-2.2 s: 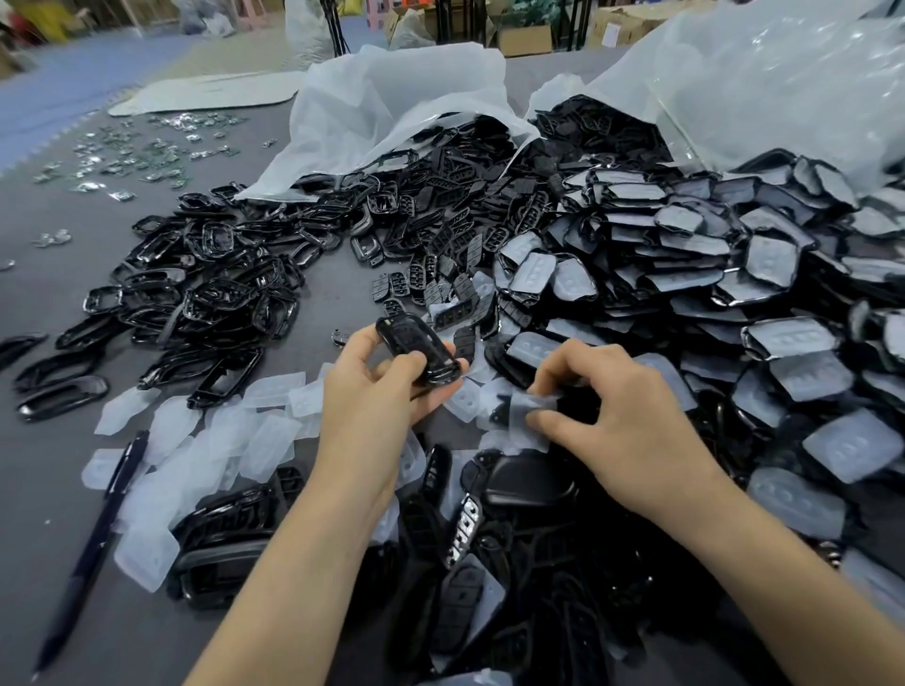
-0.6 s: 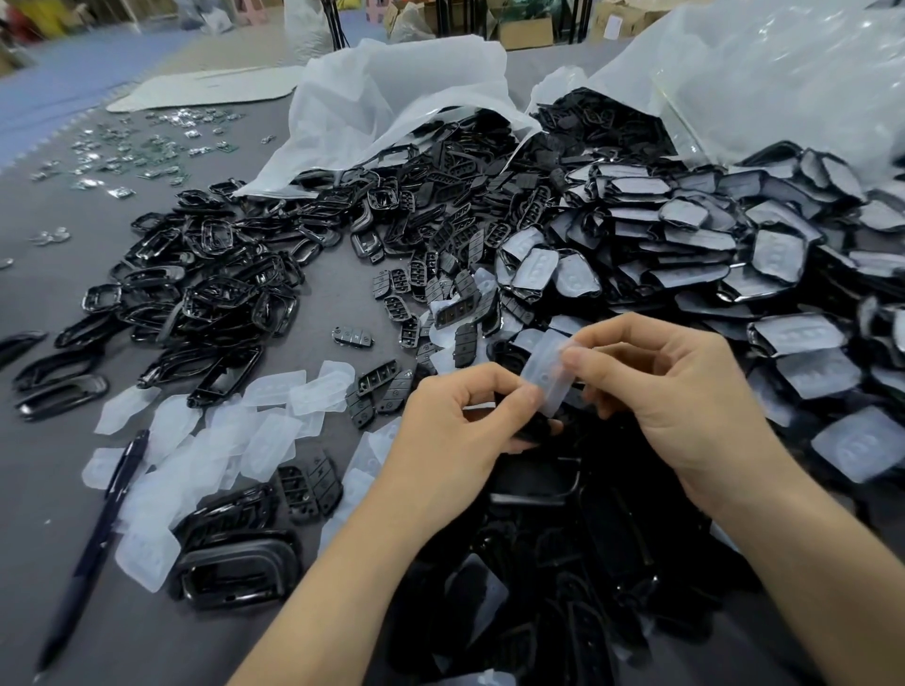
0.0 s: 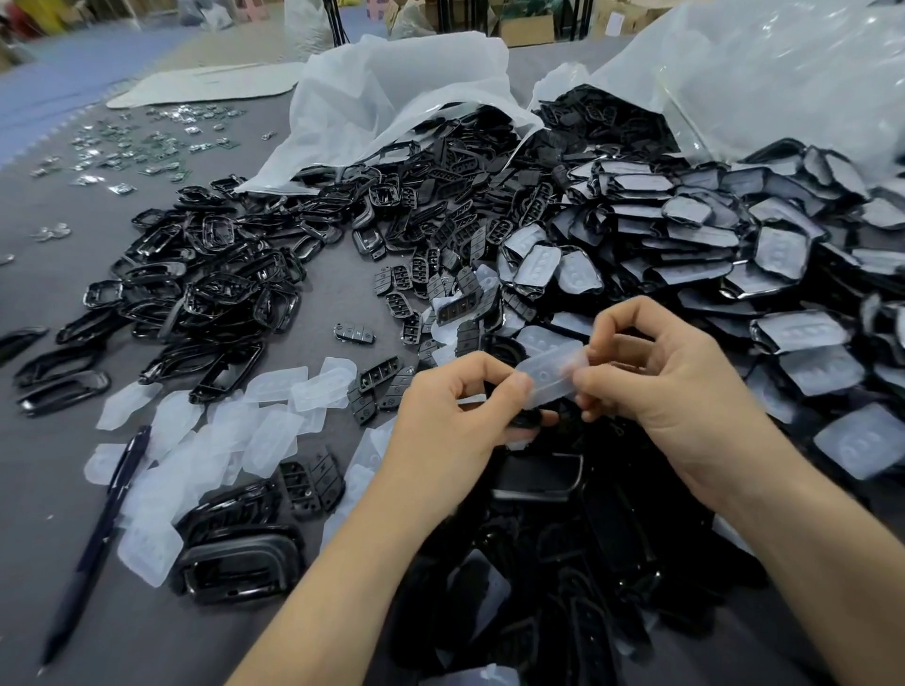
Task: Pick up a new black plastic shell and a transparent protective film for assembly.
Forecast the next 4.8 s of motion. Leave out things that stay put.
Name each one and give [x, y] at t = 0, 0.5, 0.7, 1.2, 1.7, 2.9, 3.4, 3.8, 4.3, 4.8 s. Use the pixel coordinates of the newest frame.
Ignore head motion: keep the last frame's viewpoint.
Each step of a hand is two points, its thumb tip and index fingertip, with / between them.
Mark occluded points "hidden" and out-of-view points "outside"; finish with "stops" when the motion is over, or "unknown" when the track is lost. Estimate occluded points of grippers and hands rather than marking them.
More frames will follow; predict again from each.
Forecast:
black plastic key fob shell: [518, 410] [503, 406] [513, 396] [503, 373] [497, 371] [537, 363] [536, 367] [557, 361] [569, 375] [561, 379]
translucent protective film: [552, 373] [550, 422] [572, 389] [581, 363] [550, 380] [556, 384] [553, 376] [572, 365] [566, 383] [555, 387]
left hand: [523, 376]/[531, 401] [526, 375]/[547, 402] [515, 386]/[530, 379] [502, 378]/[502, 323] [497, 370]/[491, 354] [544, 365]/[572, 323] [535, 369]/[562, 325] [564, 376]/[590, 330] [546, 373]/[572, 345] [538, 362]/[566, 345]
right hand: [565, 379]/[587, 354] [539, 405]/[534, 385] [564, 373]/[559, 373] [584, 346]/[586, 341] [573, 366]/[557, 364] [565, 352]/[575, 350] [569, 361]/[579, 358] [584, 351]/[576, 316] [569, 365]/[573, 330] [569, 354]/[562, 335]

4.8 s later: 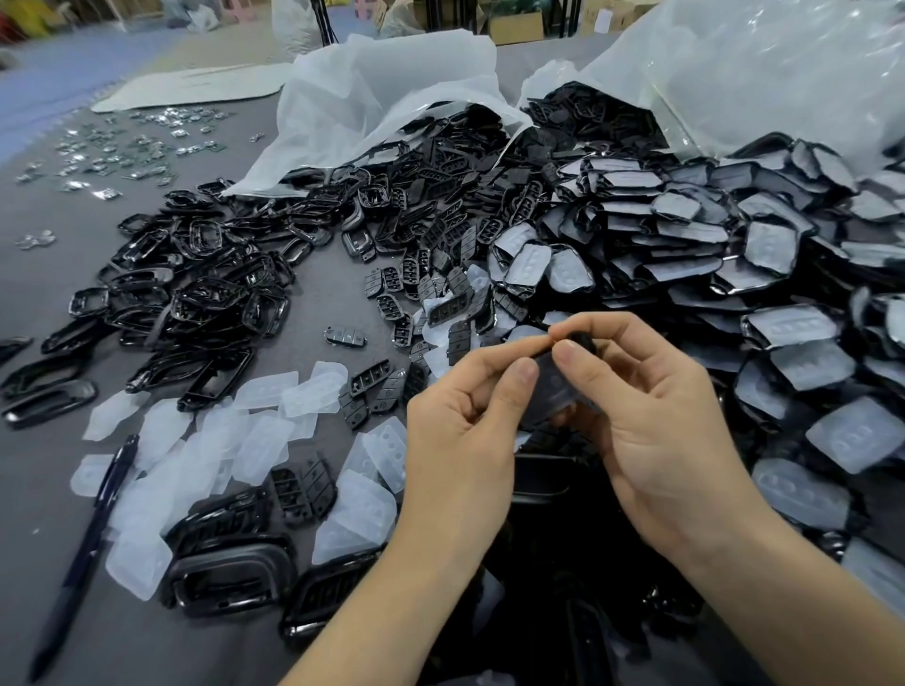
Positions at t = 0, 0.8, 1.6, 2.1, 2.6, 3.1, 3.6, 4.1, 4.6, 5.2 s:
black plastic key fob shell: [552, 379] [557, 377] [537, 363] [526, 365] [550, 358] [565, 384] [558, 394] [564, 382] [559, 363] [548, 360]
translucent protective film: [546, 388] [560, 372] [554, 376] [544, 415] [549, 385] [561, 402] [554, 406] [558, 377] [556, 358] [557, 336]
left hand: [529, 362]/[556, 345] [551, 365]/[556, 378] [528, 366]/[534, 325] [515, 365]/[524, 332] [538, 374]/[555, 323] [555, 383]/[585, 356] [546, 372]/[575, 354] [532, 362]/[537, 333] [534, 373]/[550, 340] [543, 366]/[540, 337]
right hand: [559, 354]/[551, 335] [563, 343]/[556, 325] [563, 345]/[573, 341] [538, 389]/[541, 384] [544, 354]/[563, 346] [558, 385]/[565, 337] [531, 390]/[545, 350] [564, 344]/[569, 322] [577, 331]/[573, 317] [587, 322]/[590, 315]

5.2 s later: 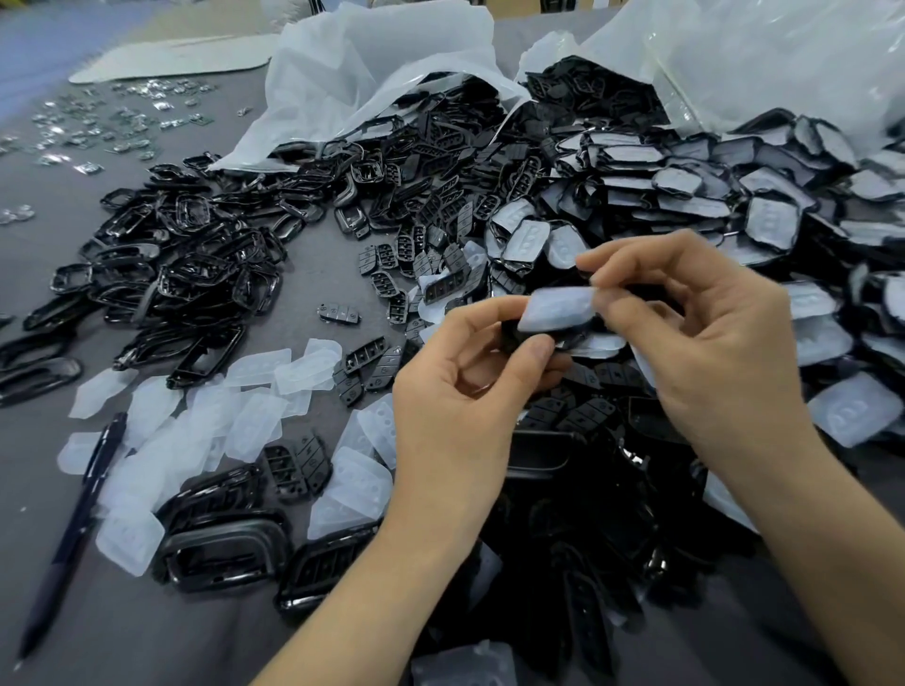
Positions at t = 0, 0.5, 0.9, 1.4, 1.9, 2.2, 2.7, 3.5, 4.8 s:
black plastic key fob shell: [549, 332] [576, 325] [575, 315] [574, 316] [567, 308] [563, 323] [552, 347] [524, 303] [522, 338]
translucent protective film: [559, 308] [677, 376] [682, 364] [679, 360] [666, 379] [628, 396] [652, 390] [595, 424] [615, 412]
left hand: [543, 339]/[542, 309] [527, 334]/[550, 306] [522, 333]/[543, 335] [525, 338]/[550, 329] [550, 359]/[547, 263] [559, 353]/[570, 313] [511, 336]/[556, 352] [513, 309]/[554, 282] [528, 348]/[532, 317]
right hand: [589, 294]/[593, 285] [617, 338]/[613, 350] [632, 281]/[642, 322] [629, 259]/[623, 319] [591, 310]/[569, 310] [563, 313]/[558, 319] [567, 347]/[550, 307] [535, 333]/[515, 395] [528, 338]/[528, 329]

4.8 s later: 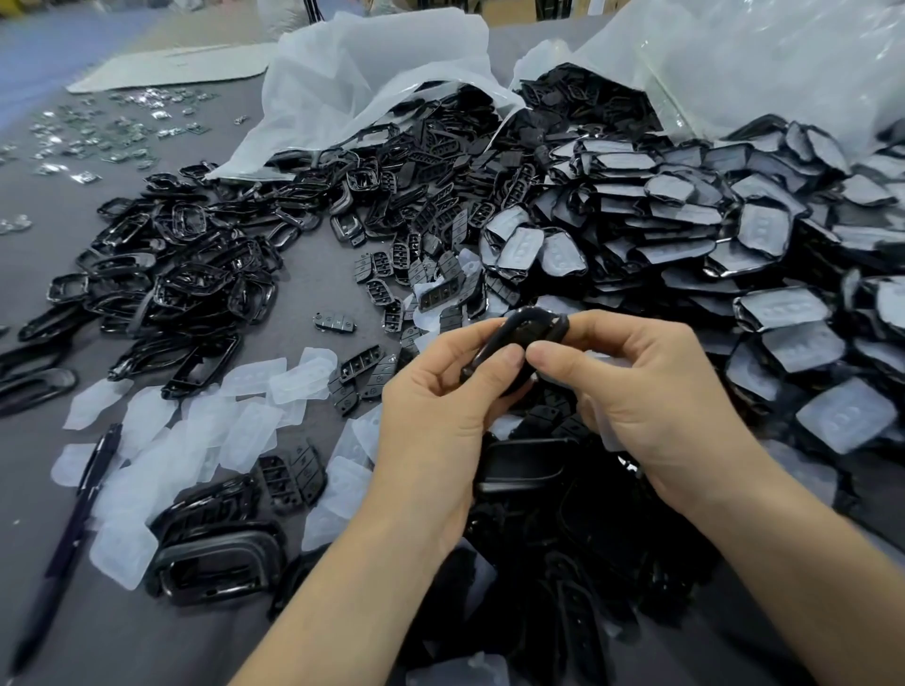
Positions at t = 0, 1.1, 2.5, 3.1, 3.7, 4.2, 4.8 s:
black plastic key fob shell: [515, 347] [539, 323] [498, 370] [492, 368] [508, 356] [500, 343] [538, 335]
translucent protective film: [607, 420] [624, 401] [642, 380] [546, 351] [527, 389] [521, 364] [541, 355]
left hand: [520, 357]/[524, 326] [511, 325]/[548, 326] [508, 356]/[537, 350] [497, 374]/[544, 353] [532, 353]/[553, 316] [512, 349]/[539, 295] [548, 348]/[584, 286]
right hand: [520, 347]/[520, 338] [566, 321]/[542, 310] [609, 276]/[565, 312] [584, 334]/[560, 326] [531, 363]/[547, 358] [534, 344]/[539, 337] [566, 321]/[584, 328]

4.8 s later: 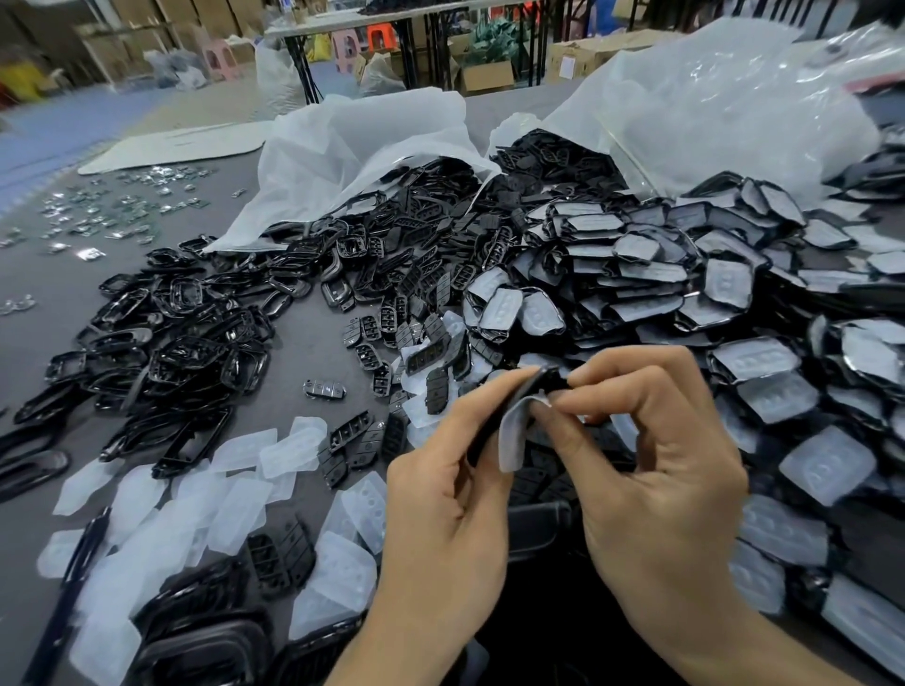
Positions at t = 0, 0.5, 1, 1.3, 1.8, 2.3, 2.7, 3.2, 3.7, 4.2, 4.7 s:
black plastic key fob shell: [512, 410] [501, 427] [513, 456] [510, 459] [524, 458] [523, 457] [518, 444] [527, 436] [527, 407] stops
translucent protective film: [516, 430] [509, 434] [514, 454] [510, 457] [525, 456] [524, 457] [518, 444] [527, 436] hidden hidden hidden
left hand: [523, 422]/[550, 365] [495, 434]/[543, 393] [524, 426]/[552, 424] [502, 427]/[542, 431] [512, 431]/[550, 427] [513, 430]/[556, 424] [497, 415]/[538, 453] [522, 444]/[549, 413] [513, 409]/[544, 383] [486, 412]/[522, 395] [497, 405]/[523, 395]
right hand: [538, 395]/[555, 402] [507, 433]/[546, 399] [521, 448]/[523, 425] [514, 437]/[516, 423] [521, 417]/[525, 415] [520, 410]/[527, 420] [521, 399]/[530, 414] [531, 394]/[537, 407] [577, 371]/[557, 399] [564, 379]/[518, 377] [563, 386]/[532, 404]

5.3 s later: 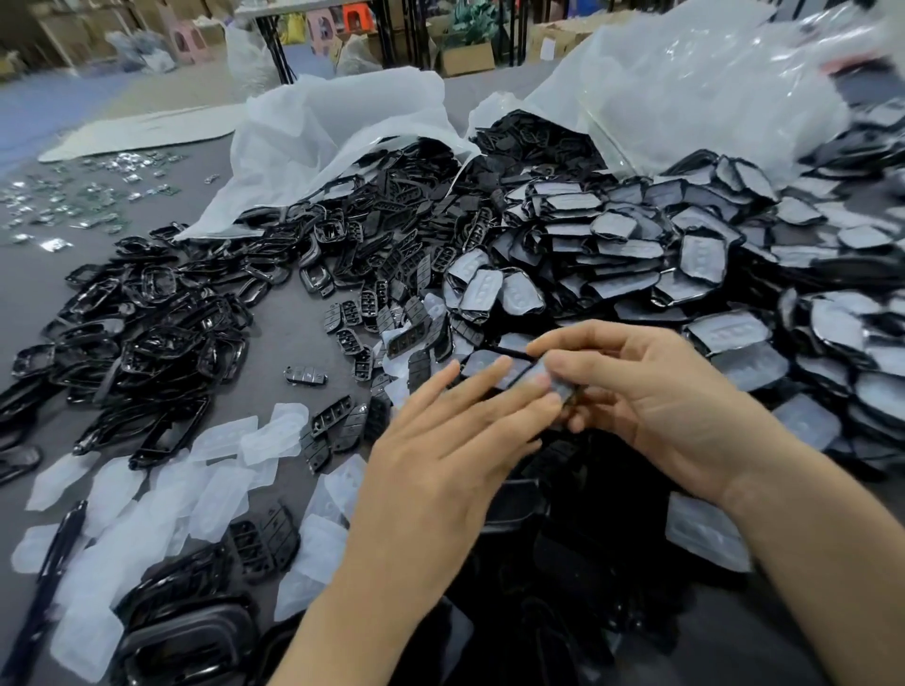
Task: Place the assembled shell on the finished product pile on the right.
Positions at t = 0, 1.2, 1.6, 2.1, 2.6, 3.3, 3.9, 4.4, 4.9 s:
black plastic key fob shell: [543, 389] [573, 369] [560, 386] [535, 382] [554, 373] [545, 358] [537, 362] [623, 362] [739, 327]
translucent protective film: [543, 385] [573, 369] [560, 386] [537, 383] [558, 373] hidden hidden hidden [743, 334]
left hand: [531, 432]/[553, 390] [551, 366]/[581, 370] [537, 379]/[570, 388] [527, 376]/[553, 373] [572, 405]/[571, 335] [541, 369]/[548, 340] [502, 368]/[546, 349] [628, 382]/[634, 341] [741, 379]/[741, 318]
right hand: [550, 365]/[524, 358] [575, 345]/[569, 328] [556, 353]/[552, 347] [536, 354]/[529, 333] [560, 332]/[560, 322] [588, 327]/[584, 344] [574, 327]/[531, 344] [652, 317]/[636, 309] [757, 266]/[734, 269]

